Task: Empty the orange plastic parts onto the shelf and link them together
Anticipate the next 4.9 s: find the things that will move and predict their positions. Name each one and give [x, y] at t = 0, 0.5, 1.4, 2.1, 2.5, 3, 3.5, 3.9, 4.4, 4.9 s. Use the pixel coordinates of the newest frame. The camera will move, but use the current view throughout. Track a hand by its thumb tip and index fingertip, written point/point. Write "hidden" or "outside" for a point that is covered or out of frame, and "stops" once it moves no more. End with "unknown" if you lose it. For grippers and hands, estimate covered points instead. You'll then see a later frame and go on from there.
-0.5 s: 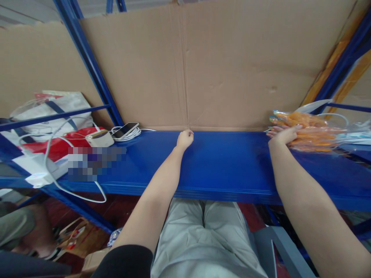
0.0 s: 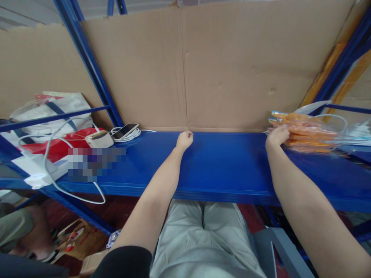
clear plastic bag with colorful header: [287, 125] [275, 127] [217, 136] [217, 135] [214, 133] [214, 129] [217, 130] [217, 130] stops
bunch of orange plastic parts: [286, 125] [275, 128] [214, 136] [216, 135] [214, 136] [212, 131] [213, 133] [214, 133] [212, 135] [210, 135]
left hand: [190, 136]/[193, 136] [190, 137]/[193, 136] [203, 143]/[207, 136] [211, 139]/[211, 135] [199, 136]/[201, 137] [200, 123]/[200, 123] [200, 127]/[206, 124] [205, 129]/[206, 125] [203, 128]/[204, 133] [200, 129]/[202, 126]

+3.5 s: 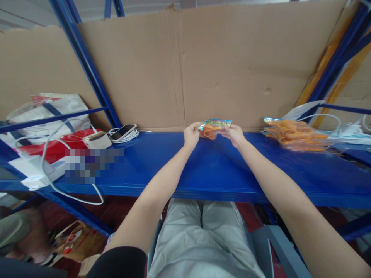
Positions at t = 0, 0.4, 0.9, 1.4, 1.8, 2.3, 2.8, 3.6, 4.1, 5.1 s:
clear plastic bag with colorful header: [213, 130] [213, 130] [213, 131] [212, 132] [213, 132] [210, 133] [211, 130] [211, 127] [211, 126] [209, 114]
bunch of orange plastic parts: [210, 133] [211, 133] [209, 135] [207, 135] [209, 136] [208, 137] [210, 134] [210, 131] [211, 132] [215, 139]
left hand: [197, 127]/[203, 124] [202, 130]/[203, 125] [200, 129]/[202, 134] [198, 130]/[200, 126] [202, 131]/[204, 129] [200, 136]/[200, 137] [201, 136]/[203, 133] [199, 124]/[202, 124] [202, 119]/[202, 118] [198, 117]/[195, 107]
right hand: [222, 124]/[223, 127] [225, 124]/[224, 125] [222, 123]/[222, 126] [217, 131]/[216, 133] [218, 130]/[216, 130] [215, 130]/[214, 131] [216, 127]/[215, 126] [217, 122]/[216, 123] [219, 117]/[217, 116] [222, 117]/[216, 108]

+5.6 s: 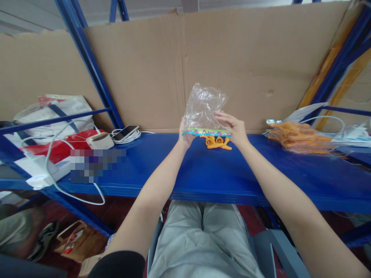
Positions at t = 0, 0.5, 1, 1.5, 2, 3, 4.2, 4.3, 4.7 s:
clear plastic bag with colorful header: [205, 110] [203, 132] [211, 138] [212, 136] [211, 145] [216, 113] [219, 115] [218, 114] [219, 111]
left hand: [184, 114]/[196, 118] [192, 129]/[192, 127] [202, 130]/[201, 131] [195, 125]/[196, 132] [187, 124]/[194, 130] [202, 131]/[200, 136] [202, 137]/[203, 136] [202, 137]/[202, 136] [197, 138]/[196, 129]
right hand: [217, 122]/[212, 119] [218, 136]/[212, 135] [220, 130]/[221, 131] [222, 129]/[226, 129] [217, 133]/[222, 133] [226, 126]/[232, 128] [223, 125]/[224, 127] [225, 124]/[225, 127] [232, 123]/[232, 126]

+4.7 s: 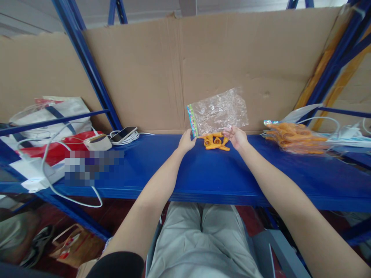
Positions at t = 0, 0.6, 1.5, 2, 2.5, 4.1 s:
clear plastic bag with colorful header: [217, 113] [221, 121] hidden hidden [149, 137] [149, 137]
left hand: [196, 139]/[195, 130] [198, 141]/[211, 133] unknown
right hand: [229, 124]/[230, 127] [235, 124]/[231, 126] [210, 151]/[206, 144] [208, 149]/[205, 139] [209, 147]/[207, 139] [278, 130]/[266, 130]

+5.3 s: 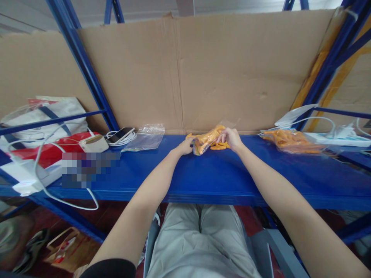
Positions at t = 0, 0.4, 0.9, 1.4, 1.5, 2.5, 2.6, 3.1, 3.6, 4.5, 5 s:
clear plastic bag with colorful header: [213, 137] [212, 137] [209, 132] [209, 134] [209, 134] [212, 131] [212, 131] [212, 130] [212, 132] [211, 131] [211, 129]
left hand: [196, 147]/[199, 139] [194, 144]/[198, 145] [194, 133]/[197, 133] [202, 142]/[200, 137] [201, 140]/[200, 135] [200, 135]/[199, 127] [200, 135]/[198, 130] [200, 129]/[201, 131] [201, 134]/[201, 133] [201, 134]/[199, 131] [200, 128]/[199, 124]
right hand: [220, 129]/[223, 138] [224, 128]/[226, 135] [211, 135]/[218, 120] [213, 127]/[214, 131] [214, 126]/[215, 132] [215, 125]/[217, 128] [216, 125]/[218, 129] [216, 123]/[217, 125] [213, 130]/[214, 130] [215, 128]/[214, 128] [214, 126]/[215, 129]

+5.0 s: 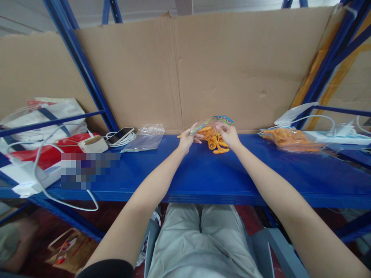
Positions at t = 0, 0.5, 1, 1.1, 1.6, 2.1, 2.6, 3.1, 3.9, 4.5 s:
clear plastic bag with colorful header: [210, 128] [210, 130] [212, 126] [211, 126] [206, 115] [211, 133] [210, 135] [207, 140] [208, 137] [210, 138]
left hand: [199, 128]/[198, 124] [203, 134]/[202, 131] [203, 133]/[204, 122] [201, 135]/[205, 122] [198, 132]/[202, 115] [195, 137]/[202, 134] [193, 135]/[195, 132] [195, 134]/[191, 129] [193, 128]/[189, 127] [197, 135]/[191, 123]
right hand: [213, 126]/[214, 128] [213, 127]/[213, 128] [216, 120]/[213, 119] [216, 119]/[215, 115] [217, 118]/[218, 108] [229, 115]/[224, 122] [223, 131]/[225, 127] [216, 130]/[220, 131] [223, 125]/[221, 129] [224, 130]/[222, 132]

